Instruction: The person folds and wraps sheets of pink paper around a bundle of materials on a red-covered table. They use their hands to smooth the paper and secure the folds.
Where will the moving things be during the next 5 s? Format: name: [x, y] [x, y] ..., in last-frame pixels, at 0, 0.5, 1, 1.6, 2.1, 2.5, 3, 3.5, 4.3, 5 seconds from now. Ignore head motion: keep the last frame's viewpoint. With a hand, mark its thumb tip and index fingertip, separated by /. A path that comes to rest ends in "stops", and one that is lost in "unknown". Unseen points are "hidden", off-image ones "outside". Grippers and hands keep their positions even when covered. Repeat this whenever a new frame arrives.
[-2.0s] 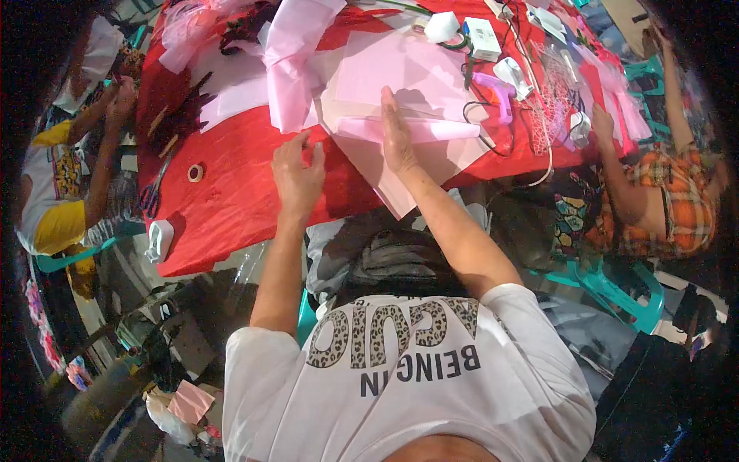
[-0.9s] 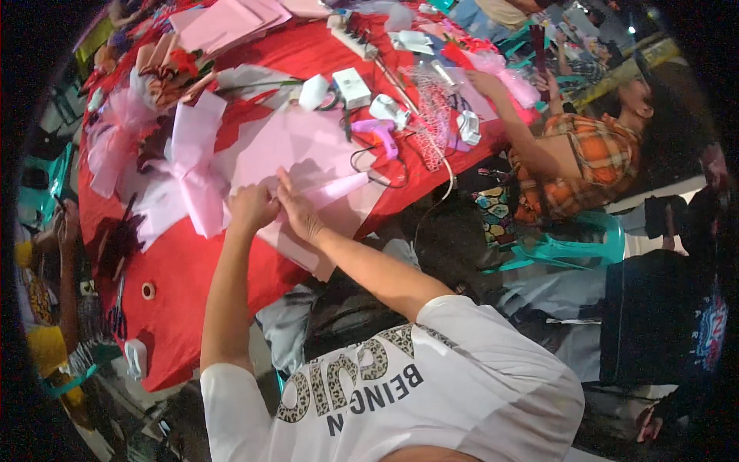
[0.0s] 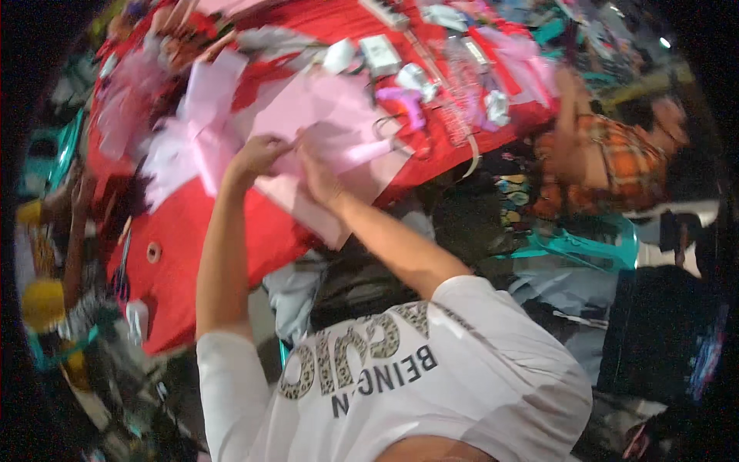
rolled pink wrapping paper: [335, 159] [348, 158] [354, 157] [344, 159] [349, 159] [345, 158] [344, 158] [339, 159] stops
left hand: [293, 143]/[288, 150] [300, 119]/[303, 134] [296, 137]/[308, 141] [275, 131]/[290, 145] [299, 120]/[305, 141] [281, 133]/[303, 147] [279, 154]/[292, 154] [278, 162]/[283, 157] [276, 158]/[283, 156] [282, 162]/[275, 135]
right hand: [304, 146]/[301, 132] [317, 138]/[311, 123] [340, 130]/[314, 125] [325, 133]/[310, 123] [327, 130]/[316, 121] [321, 135]/[306, 125] [312, 141]/[304, 124] [299, 154]/[290, 134] [292, 162]/[288, 136] [294, 159]/[293, 136]

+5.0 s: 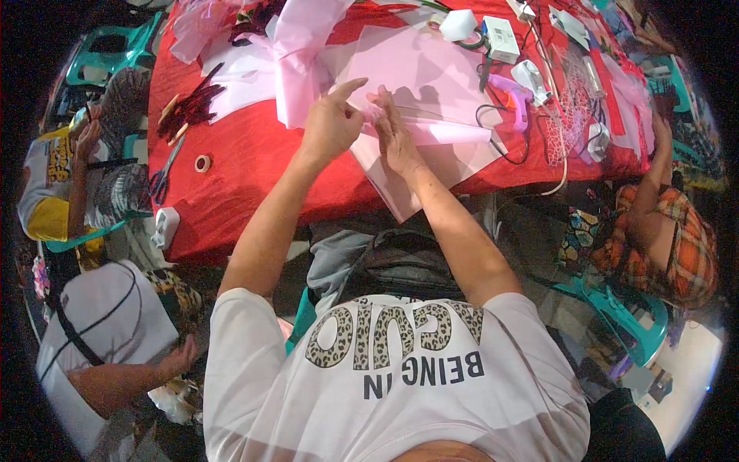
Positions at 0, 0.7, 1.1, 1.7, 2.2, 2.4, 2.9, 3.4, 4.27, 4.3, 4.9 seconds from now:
left hand: [364, 114]/[364, 83] [360, 112]/[359, 117] [357, 108]/[357, 122] [365, 110]/[364, 120] [357, 107]/[360, 118] [359, 108]/[360, 118] [358, 110]/[358, 117] [359, 112]/[356, 120] [351, 122]/[350, 125] [351, 123]/[351, 125] [349, 132]/[329, 119]
right hand: [378, 115]/[381, 90] [372, 117]/[378, 90] [370, 119]/[379, 90] [373, 115]/[383, 88] [374, 113]/[386, 86] [373, 115]/[385, 87] [371, 114]/[382, 90] [371, 113]/[382, 89] [366, 131]/[364, 121] [367, 130]/[364, 121] [398, 108]/[394, 95]

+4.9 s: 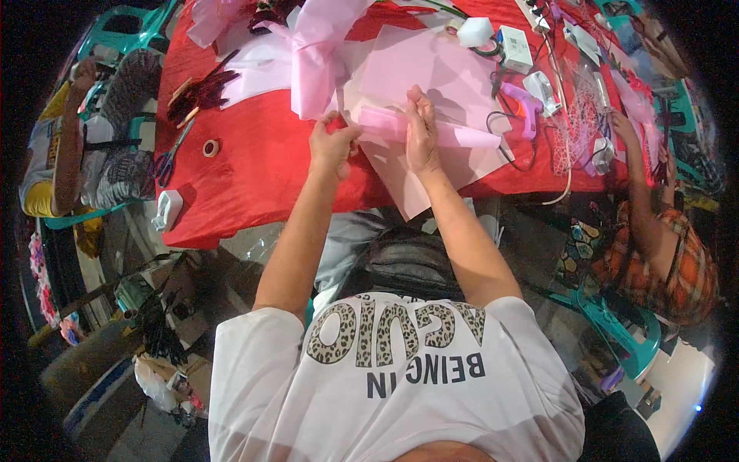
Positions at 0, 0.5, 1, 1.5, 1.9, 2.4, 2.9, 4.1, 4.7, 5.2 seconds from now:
left hand: [360, 128]/[341, 114] [365, 121]/[341, 103] [361, 121]/[364, 122] [364, 128]/[366, 134] [365, 128]/[365, 125] [365, 125]/[365, 123] [362, 124]/[361, 126] [364, 122]/[361, 124] [360, 112]/[362, 120] [361, 116]/[357, 126]
right hand: [410, 108]/[407, 95] [390, 119]/[405, 91] [389, 118]/[400, 94] [390, 118]/[397, 94] [383, 120]/[387, 107] stops

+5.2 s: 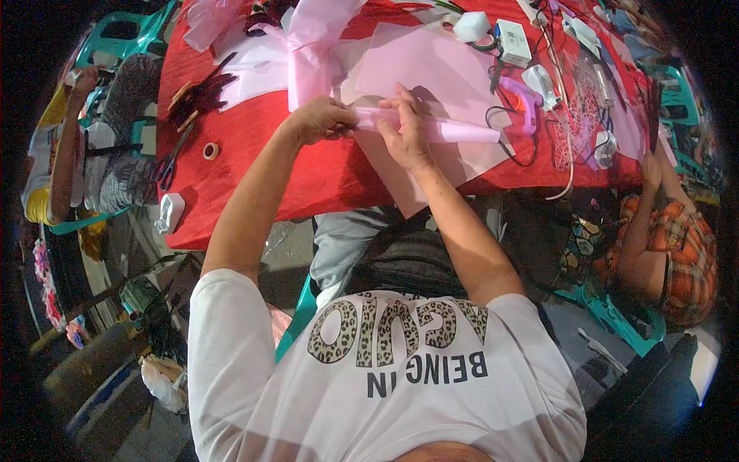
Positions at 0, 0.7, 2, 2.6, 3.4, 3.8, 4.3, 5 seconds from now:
left hand: [359, 115]/[355, 124] [361, 122]/[354, 133] [354, 123]/[353, 126] [357, 125]/[351, 132] [358, 121]/[357, 122] [361, 115]/[360, 114] [357, 107]/[352, 100] [356, 102]/[355, 96]
right hand: [382, 120]/[384, 103] [372, 125]/[373, 116] [388, 114]/[383, 107] [388, 117]/[382, 110] [383, 124]/[376, 115] stops

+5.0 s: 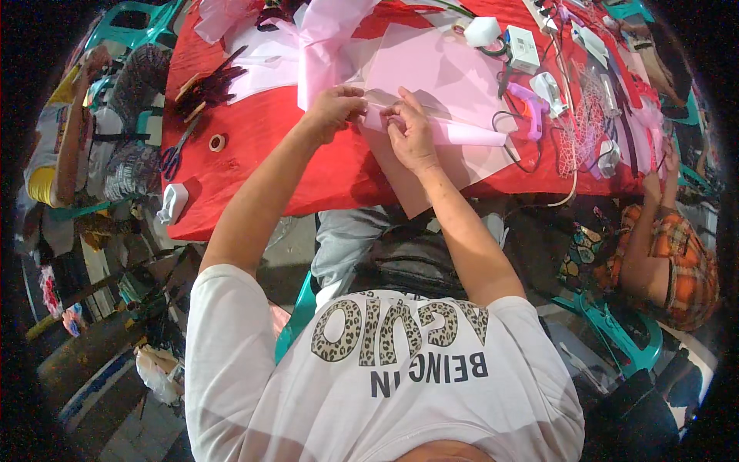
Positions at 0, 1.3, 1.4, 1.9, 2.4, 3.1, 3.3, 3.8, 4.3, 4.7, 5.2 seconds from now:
left hand: [365, 101]/[364, 95] [372, 106]/[369, 116] [371, 107]/[369, 116] [365, 115]/[362, 122] [375, 108]/[369, 117] [364, 113]/[361, 119] [358, 117]/[354, 121] [352, 116]/[348, 120] [354, 115]/[350, 121] [358, 115]/[353, 119] [351, 116]/[346, 119]
right hand: [393, 121]/[385, 111] [392, 123]/[387, 113] [394, 123]/[388, 113] [396, 124]/[388, 111] [398, 120]/[392, 108] [398, 117]/[393, 111] [397, 118]/[390, 111] [394, 110]/[388, 104] [409, 102]/[400, 91] [415, 99]/[407, 88] [406, 99]/[401, 87]

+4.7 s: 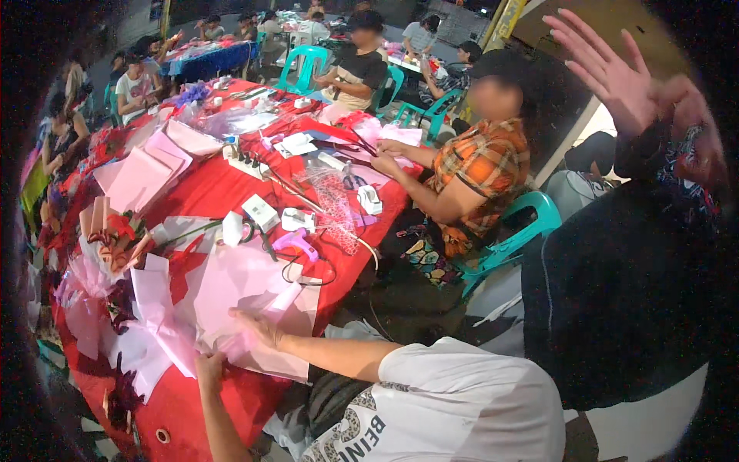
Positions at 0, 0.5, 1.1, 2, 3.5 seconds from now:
left hand: [222, 354]/[222, 359] [219, 358]/[219, 362] [222, 345]/[224, 356] [223, 338]/[222, 346] [213, 334]/[223, 330]
right hand: [238, 315]/[230, 312] [235, 319]/[227, 313] [238, 309]/[227, 315] [241, 309]/[229, 313] [236, 340]/[227, 333]

